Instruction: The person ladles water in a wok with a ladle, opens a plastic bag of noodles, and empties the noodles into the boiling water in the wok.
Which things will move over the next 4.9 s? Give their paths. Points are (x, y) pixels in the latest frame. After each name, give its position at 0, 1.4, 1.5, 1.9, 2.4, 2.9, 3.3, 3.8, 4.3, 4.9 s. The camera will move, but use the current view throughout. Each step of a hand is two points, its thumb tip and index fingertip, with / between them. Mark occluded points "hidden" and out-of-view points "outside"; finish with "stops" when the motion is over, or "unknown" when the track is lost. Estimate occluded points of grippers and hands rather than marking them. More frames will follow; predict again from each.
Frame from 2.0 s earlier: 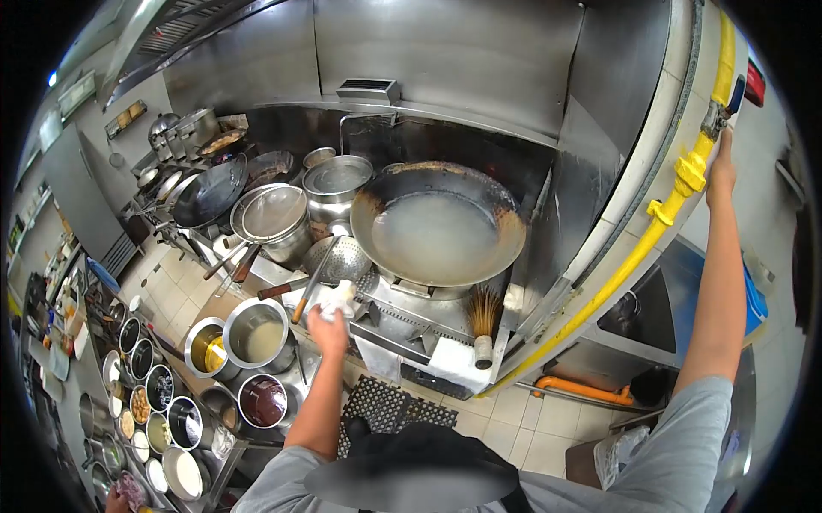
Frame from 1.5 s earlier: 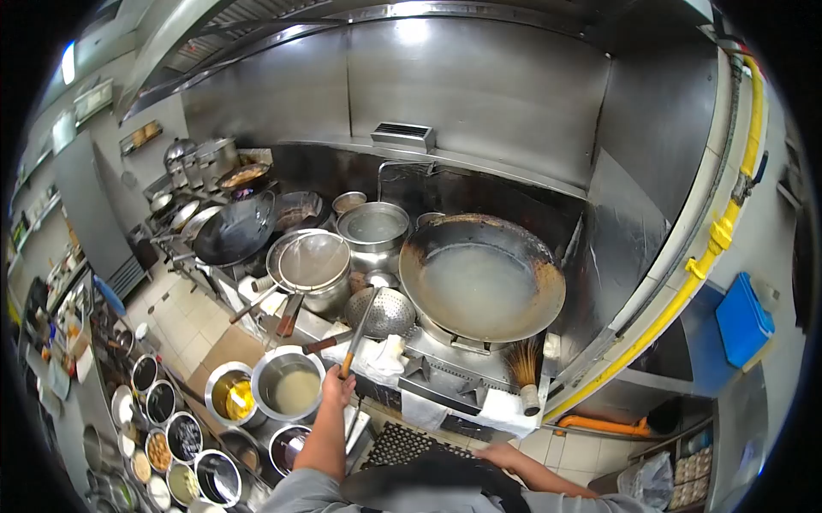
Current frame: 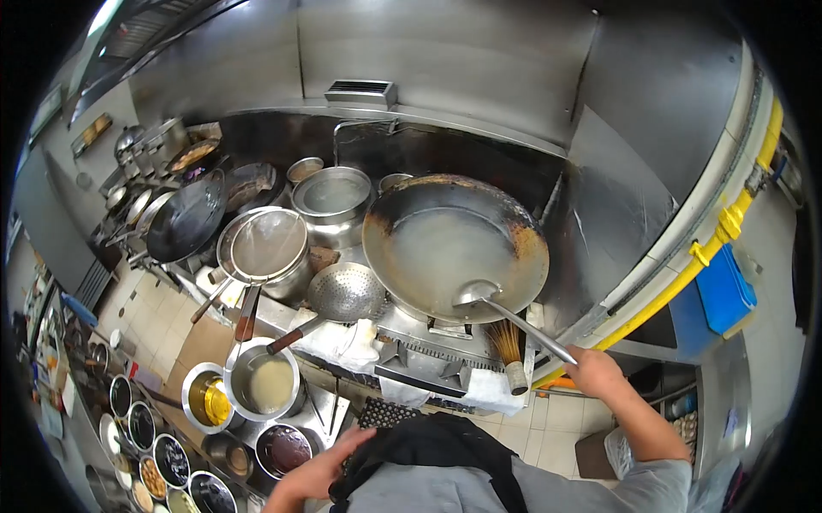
long steel ladle with wooden grip: (509, 315) (483, 300) (475, 301) (506, 240) (546, 198) (505, 275) (472, 282) (460, 292) (537, 279) (536, 253)
left hand: (370, 489)/(376, 439) (382, 436)/(351, 401) (380, 436)/(352, 402) (382, 436)/(359, 403) (399, 434)/(378, 401) (391, 440)/(375, 410) (382, 448)/(364, 416) (394, 446)/(381, 413) (399, 441)/(388, 410) (400, 447)/(375, 408)
right hand: (570, 368)/(571, 353) (516, 330)/(518, 336) (516, 326)/(511, 331) (528, 281)/(537, 287) (563, 261)/(567, 265) (514, 313)/(519, 317) (487, 305)/(489, 309) (499, 318)/(488, 323) (560, 321)/(565, 327) (551, 305)/(554, 300)

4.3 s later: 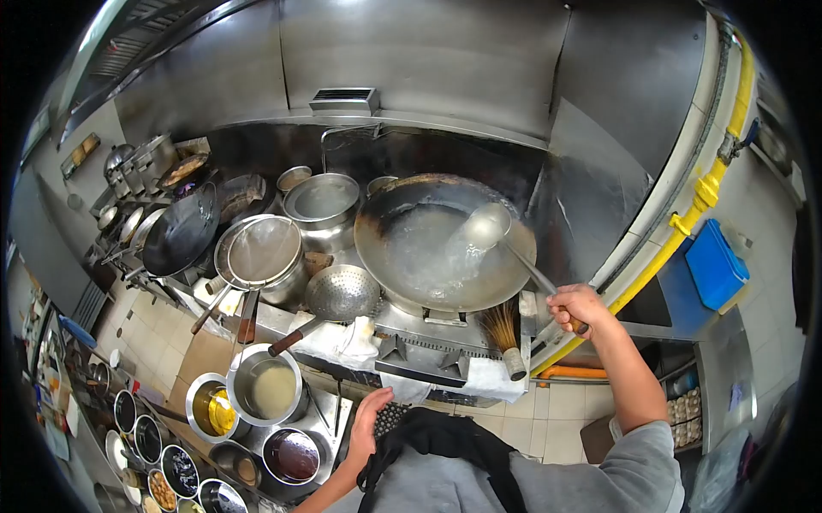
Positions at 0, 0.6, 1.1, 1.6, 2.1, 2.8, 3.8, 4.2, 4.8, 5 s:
long steel ladle with wooden grip: (523, 260) (522, 240) (461, 254) (447, 289) (508, 259) (425, 229) (219, 427) (203, 428) (402, 303) (485, 263)
left hand: (404, 425)/(391, 396) (405, 432)/(378, 395) (390, 440)/(360, 404) (397, 432)/(368, 396) (404, 429)/(385, 397) (404, 474)/(372, 449) outside outside outside/(407, 495) (446, 511)/(434, 489)
right hand: (549, 298)/(554, 303) (540, 288)/(543, 283) (471, 277)/(478, 281) (485, 302)/(474, 310) (553, 327)/(549, 309) (473, 297)/(454, 286) (249, 446)/(252, 445) (229, 436)/(230, 438) (487, 324)/(455, 333) (516, 293)/(526, 298)

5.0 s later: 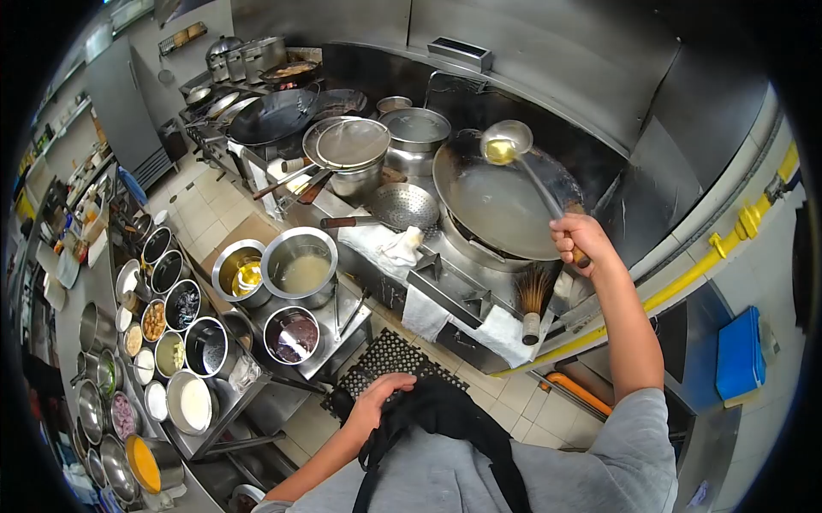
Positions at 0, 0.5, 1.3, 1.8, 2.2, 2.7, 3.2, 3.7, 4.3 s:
long steel ladle with wooden grip: (537, 183) (586, 198) (564, 223) (604, 169) (534, 228) (522, 228) (490, 149) (561, 229) (555, 207)
left hand: (411, 411)/(412, 380) (418, 412)/(416, 381) (387, 402)/(385, 375) (394, 405)/(392, 377) (389, 403)/(386, 376) (383, 399)/(380, 372) (371, 399)/(368, 367) (381, 402)/(381, 372) (408, 386)/(406, 354)
right hand: (555, 221)/(563, 228) (582, 236)/(585, 239) (574, 246)/(574, 249) (608, 232)/(613, 215) (556, 292)/(554, 276) (557, 262)/(547, 262) (499, 192)/(502, 195) (560, 256)/(559, 261) (563, 229)/(567, 234)

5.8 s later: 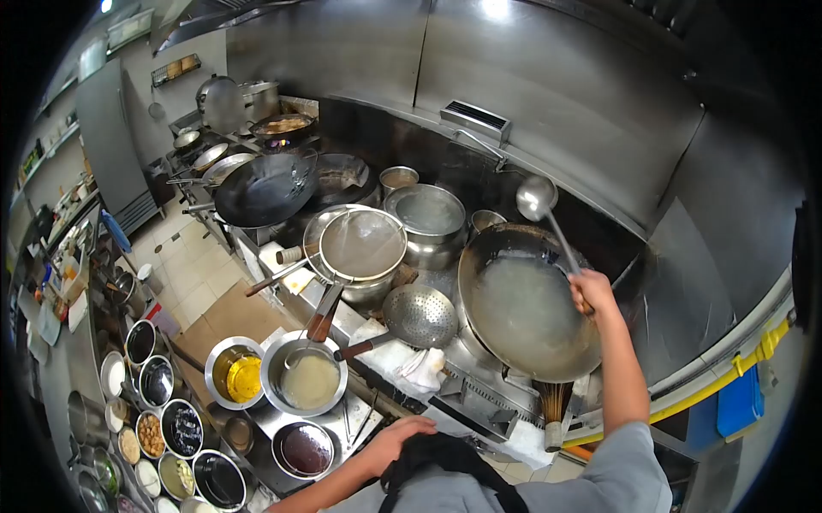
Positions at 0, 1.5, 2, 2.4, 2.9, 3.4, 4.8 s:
long steel ladle with wooden grip: (560, 237) (588, 397) (580, 393) (557, 356) (557, 334) (558, 376) (555, 328)
left hand: (424, 454)/(432, 430) outside outside outside/(473, 510) (478, 486)/(511, 449) (553, 399)/(547, 407) (524, 348)/(516, 339)
right hand: (571, 277)/(577, 283) (605, 436)/(605, 435) (595, 435)/(596, 428) (563, 396)/(564, 389) (551, 365)/(549, 347) (532, 438)/(531, 428) outside

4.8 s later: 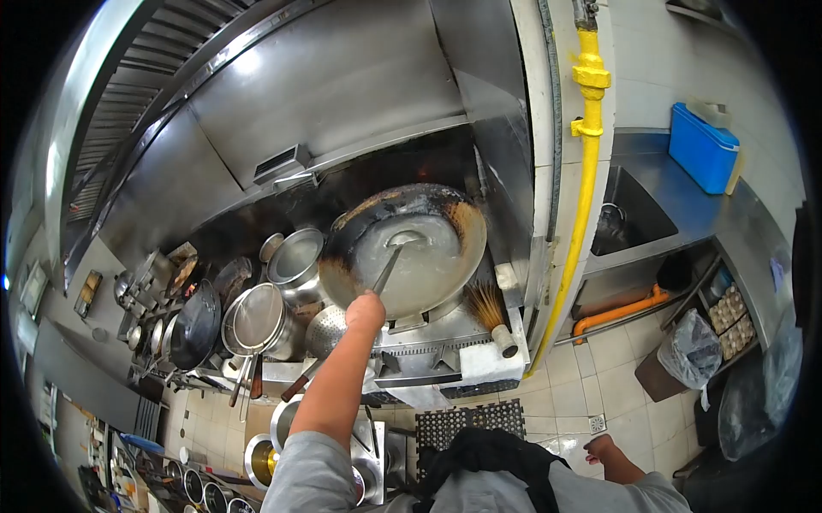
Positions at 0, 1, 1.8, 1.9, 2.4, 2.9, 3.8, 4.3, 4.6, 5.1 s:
long steel ladle with wooden grip: (389, 267) (391, 292) (351, 326) (355, 320) (382, 276) (392, 261) (389, 325) (369, 324) (376, 298) (391, 262)
left hand: (373, 301)/(367, 299) (373, 330)/(373, 319) (326, 363)/(325, 344) (335, 357)/(335, 339) (367, 312)/(365, 297) (381, 298)/(377, 284) (365, 373)/(365, 349) (350, 370)/(349, 348) (360, 342)/(359, 326) (377, 299)/(374, 284)
right hand: (584, 448)/(585, 449) (581, 446)/(583, 448) (565, 438)/(569, 441) (566, 438)/(570, 441) (580, 447)/(580, 449) (590, 470)/(589, 471) (576, 449)/(578, 452) (571, 438)/(572, 441) (575, 438)/(574, 440) (583, 463)/(581, 465)

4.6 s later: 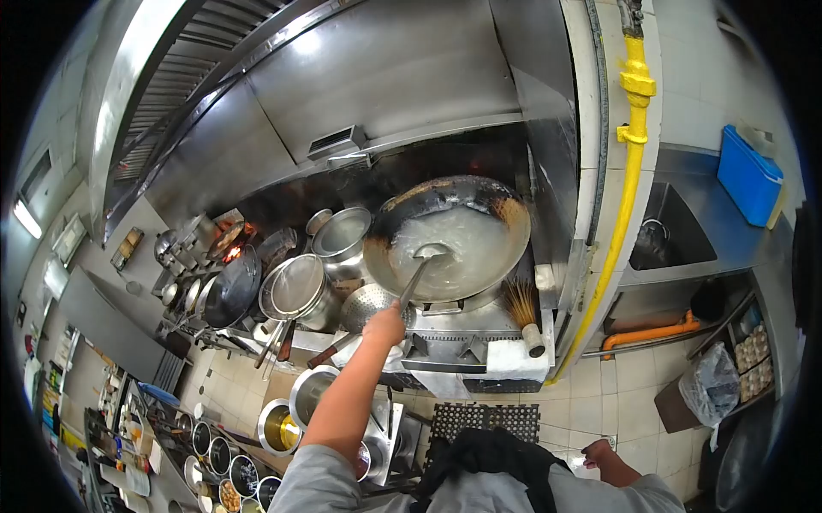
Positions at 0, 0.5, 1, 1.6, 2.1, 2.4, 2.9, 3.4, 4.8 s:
long steel ladle with wooden grip: (415, 278) (434, 246) (436, 261) (431, 293) (398, 303) (404, 285) (427, 250) (430, 257) (431, 298)
left hand: (393, 318)/(395, 303) (416, 280)/(415, 266) (415, 303)/(415, 284) (398, 340)/(401, 316) (368, 335)/(370, 317) (385, 321)/(385, 302) (415, 284)/(413, 273) (415, 293)/(416, 286) (428, 335)/(427, 334)
right hand: (583, 451)/(582, 454) (585, 479)/(583, 480) (586, 475)/(582, 474) (576, 465)/(578, 468) (578, 457)/(578, 460) (583, 458)/(581, 460) (591, 471)/(588, 470) (590, 478)/(585, 477) (536, 418)/(533, 415)

